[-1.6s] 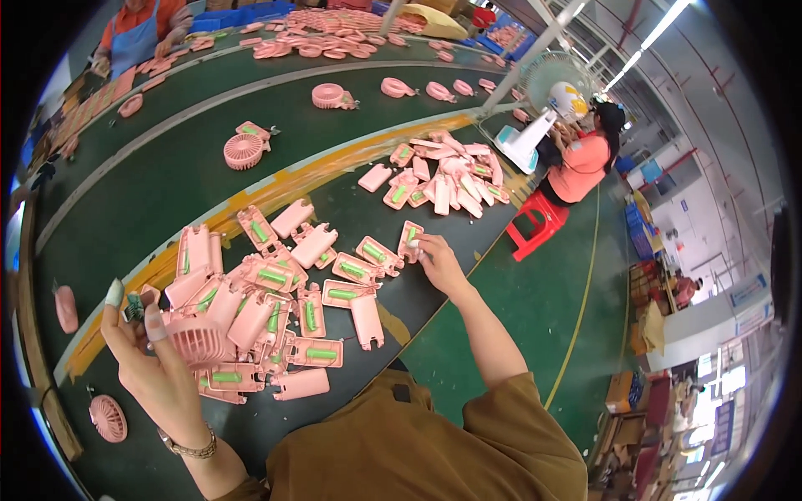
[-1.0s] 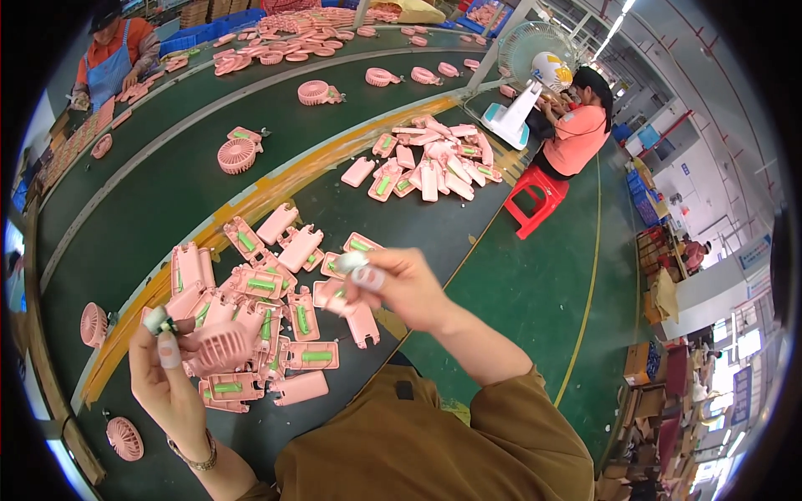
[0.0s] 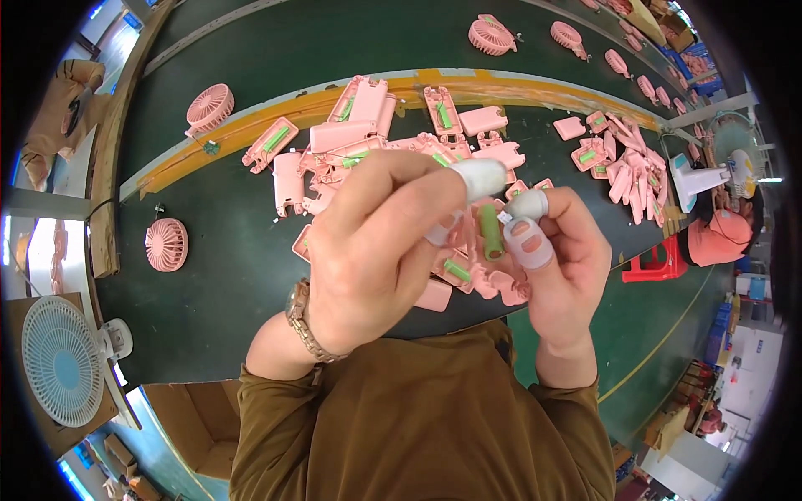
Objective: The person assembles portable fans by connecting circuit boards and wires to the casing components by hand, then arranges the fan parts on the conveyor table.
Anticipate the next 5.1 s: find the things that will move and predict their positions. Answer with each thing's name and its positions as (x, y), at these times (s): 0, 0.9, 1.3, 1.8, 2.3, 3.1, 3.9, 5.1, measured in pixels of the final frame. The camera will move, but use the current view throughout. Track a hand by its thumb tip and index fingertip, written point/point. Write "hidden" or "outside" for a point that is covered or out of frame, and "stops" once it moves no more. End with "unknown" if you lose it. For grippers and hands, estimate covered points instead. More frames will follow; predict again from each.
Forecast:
pink fan head with circuit board: hidden hidden hidden (462, 266) (375, 18) hidden (515, 26) (515, 26)
pink fan head with circuit board: (209, 108) (209, 108) (209, 108) (209, 108) (209, 108) (246, 100) (367, 157) (452, 155)
pink casing with green battery: (494, 248) (491, 261) (482, 264) (465, 269) (418, 23) hidden (527, 32) (527, 32)
pink casing with green battery: (543, 187) (543, 187) (543, 187) (543, 187) (538, 188) (574, 235) (562, 230) (562, 232)
left hand: (451, 223)/(473, 195) (465, 241)/(471, 199) (450, 239)/(465, 215) (440, 241)/(457, 231) (427, 64)/(428, 56) (274, 90)/(266, 88) (336, 181)/(327, 152) (368, 143)/(373, 107)
right hand: (517, 233)/(513, 216) (504, 237)/(502, 221) (499, 243)/(506, 228) (481, 247)/(482, 227) (539, 213)/(534, 194) (565, 245)/(577, 221) (575, 234)/(568, 217) (561, 226)/(550, 219)

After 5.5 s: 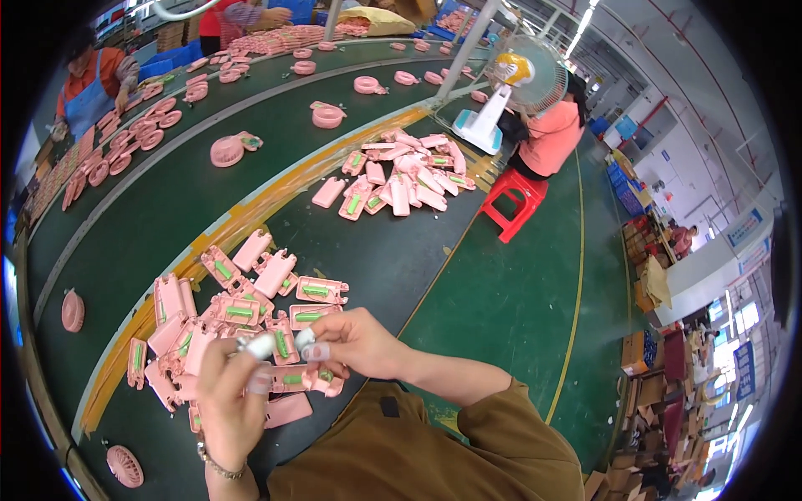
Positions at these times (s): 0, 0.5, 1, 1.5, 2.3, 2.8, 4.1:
pink fan head with circuit board: (210, 354) (216, 371) (224, 392) hidden hidden (188, 316) hidden
pink casing with green battery: (320, 380) (337, 389) (293, 372) (296, 383) (280, 410) (223, 234) hidden
pink casing with green battery: (321, 291) (321, 291) (321, 291) (321, 291) (321, 291) (321, 291) (379, 278)
left hand: (237, 365)/(234, 340) (301, 395)/(306, 375) (253, 384)/(243, 355) (258, 377)/(249, 357) (243, 405)/(235, 390) (197, 219)/(195, 211) unknown
right hand: (318, 359)/(308, 358) (325, 384)/(321, 383) (306, 378)/(296, 369) (281, 367)/(279, 352) (256, 392)/(263, 374) (307, 280)/(305, 250) (372, 276)/(372, 258)

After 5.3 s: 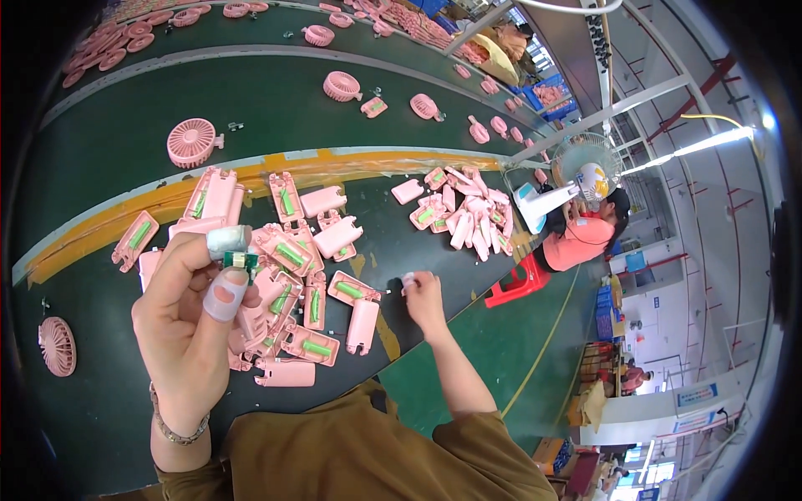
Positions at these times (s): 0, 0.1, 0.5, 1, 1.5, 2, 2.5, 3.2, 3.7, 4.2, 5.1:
pink fan head with circuit board: (244, 319) (249, 322) (245, 317) (330, 368) (308, 361) (285, 353) (283, 359) (298, 383) (253, 210) (247, 100) (247, 100)
pink fan head with circuit board: (192, 142) (192, 142) (192, 142) (192, 142) (192, 142) (192, 142) (192, 142) (192, 142) (192, 142) (313, 133) (261, 335)
pink casing with green battery: (409, 288) (419, 292) (343, 331) (366, 366) (361, 353) (369, 336) (379, 293) (337, 306) (252, 117) (277, 124) (277, 124)
pink casing with green battery: (362, 326) (362, 326) hidden hidden hidden hidden hidden hidden (354, 329) (406, 304) (378, 284)
left hand: (236, 284)/(237, 252) (240, 284)/(242, 251) (225, 296)/(226, 265) (327, 347)/(333, 320) (331, 332)/(343, 314) (329, 338)/(342, 303) (331, 345)/(330, 320) (309, 344)/(310, 330) (264, 90)/(266, 80) (324, 111)/(318, 104) (262, 301)/(257, 261)
right hand: (433, 277)/(426, 279) (443, 279)/(435, 282) (356, 315)/(344, 313) (368, 340)/(365, 329) (364, 334)/(364, 318) (380, 351)/(384, 333) (359, 346)/(378, 336) (344, 339)/(351, 325) (342, 346)/(363, 308) (418, 302)/(411, 282) (403, 306)/(400, 291)

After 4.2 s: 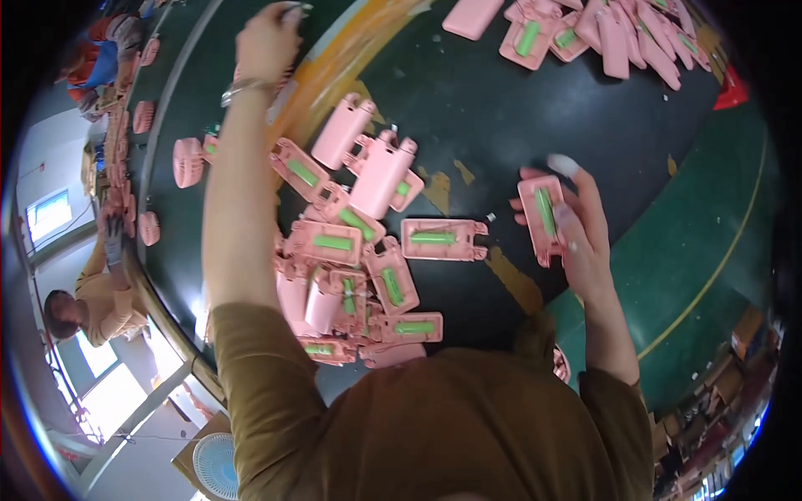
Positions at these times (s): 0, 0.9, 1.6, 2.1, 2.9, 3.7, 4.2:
pink fan head with circuit board: (278, 83) (288, 431) (295, 427) hidden hidden hidden hidden
pink casing with green battery: (543, 219) (502, 180) (396, 368) (386, 392) (413, 347) (405, 386) (403, 397)
left hand: (292, 25)/(285, 21) (287, 379)/(262, 359) (315, 388)/(302, 369) (326, 395)/(314, 378) (365, 370)/(355, 369) (333, 409)/(325, 391) (334, 418)/(329, 414)
right hand: (561, 213)/(547, 176) (544, 214)/(537, 189) (374, 386)/(342, 338) (365, 407)/(360, 392) (402, 348)/(395, 341) (371, 408)/(368, 395) (362, 416)/(361, 398)

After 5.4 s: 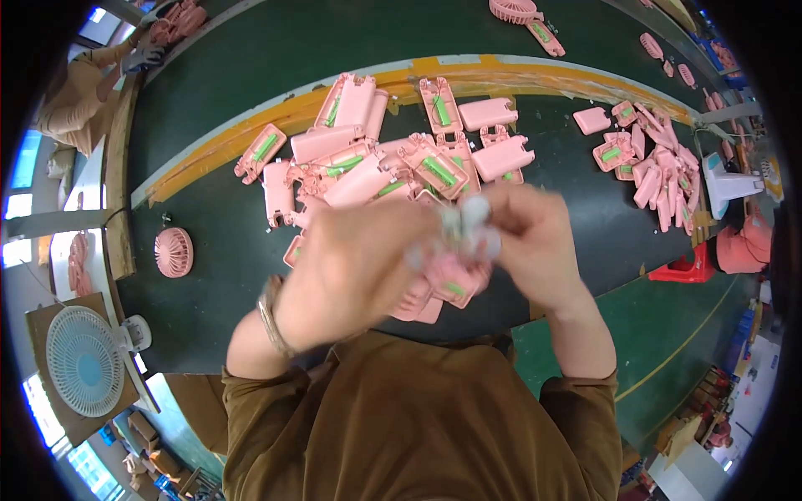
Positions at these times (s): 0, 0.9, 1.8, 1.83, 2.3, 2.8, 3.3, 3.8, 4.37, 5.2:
pink fan head with circuit board: (414, 296) (611, 46) stops
pink fan head with circuit board: hidden (319, 5) (353, 263) (343, 283) (381, 393) (372, 370) (362, 345) (353, 320) (370, 370) (298, 53)
pink casing with green battery: (456, 276) (479, 25) (479, 25) (479, 25) (479, 25) (479, 25) (479, 25) hidden hidden hidden
pink casing with green battery: (440, 106) (418, 106) (437, 256) (434, 282) (432, 379) (438, 354) (437, 355) (413, 358) (404, 383) (353, 44)
left hand: (423, 241)/(429, 225) (400, 16)/(400, 3) (314, 216)/(314, 185) (321, 233)/(320, 200) (420, 309)/(435, 278) (427, 298)/(432, 271) (421, 273)/(434, 246) (420, 283)/(428, 260) (427, 307)/(426, 306) (357, 188)/(361, 166)
right hand: (468, 234)/(461, 209) (427, 139)/(435, 111) (456, 229)/(441, 214) (451, 249)/(437, 234) (469, 316)/(473, 291) (481, 291)/(485, 273) (473, 297)/(472, 274) (465, 288)/(469, 276) (463, 310)/(473, 295) (544, 245)/(542, 231)

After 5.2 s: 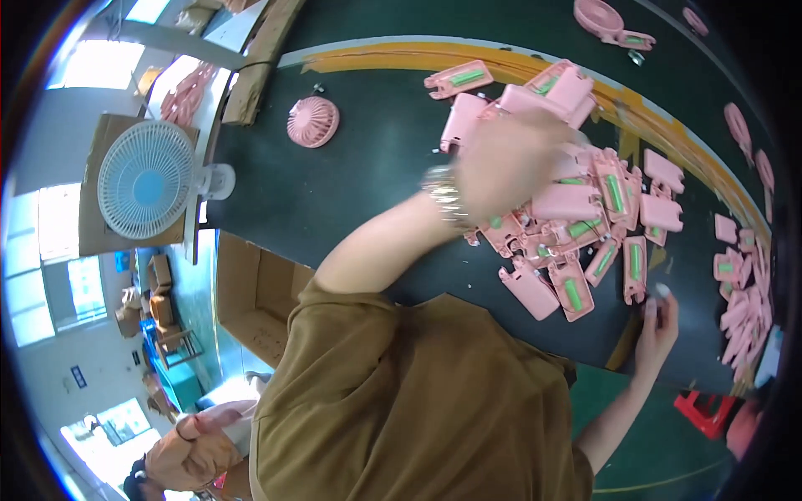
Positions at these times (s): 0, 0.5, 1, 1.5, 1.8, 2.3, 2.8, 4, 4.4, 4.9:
pink fan head with circuit board: (313, 121) (330, 121) (573, 215) (585, 274) (589, 310) (613, 134) (590, 17) (694, 53) stops
pink fan head with circuit board: hidden hidden outside outside outside outside outside (435, 89) (505, 150) (633, 179)
pink casing with green battery: (635, 268) (623, 298) (665, 335) (676, 374) (673, 357) (654, 326) (633, 31) hidden hidden (714, 58)
pink casing with green battery: (660, 213) (660, 213) (660, 213) (660, 213) (660, 213) (660, 213) (643, 204) (669, 275) (676, 275) (667, 294)
pink plastic casing: (664, 170) (664, 170) (664, 170) (664, 170) (664, 170) (664, 170) (651, 166) (684, 206) stops
left hand: (549, 146)/(561, 131) (351, 79)/(351, 72) (556, 203)/(563, 137) (609, 300)/(624, 280) (599, 292)/(612, 273) (572, 297)/(575, 281) (641, 71)/(647, 59) (386, 96)/(384, 78) (429, 126)/(432, 99) (558, 148)/(562, 94)
right hand: (644, 297)/(648, 284) (656, 316)/(654, 313) (651, 313)/(648, 296) (625, 325)/(632, 308) (620, 313)/(628, 299) (599, 293)/(606, 282) (642, 167)/(659, 144) (674, 309)/(671, 310) (660, 309)/(666, 302) (679, 318)/(674, 315)

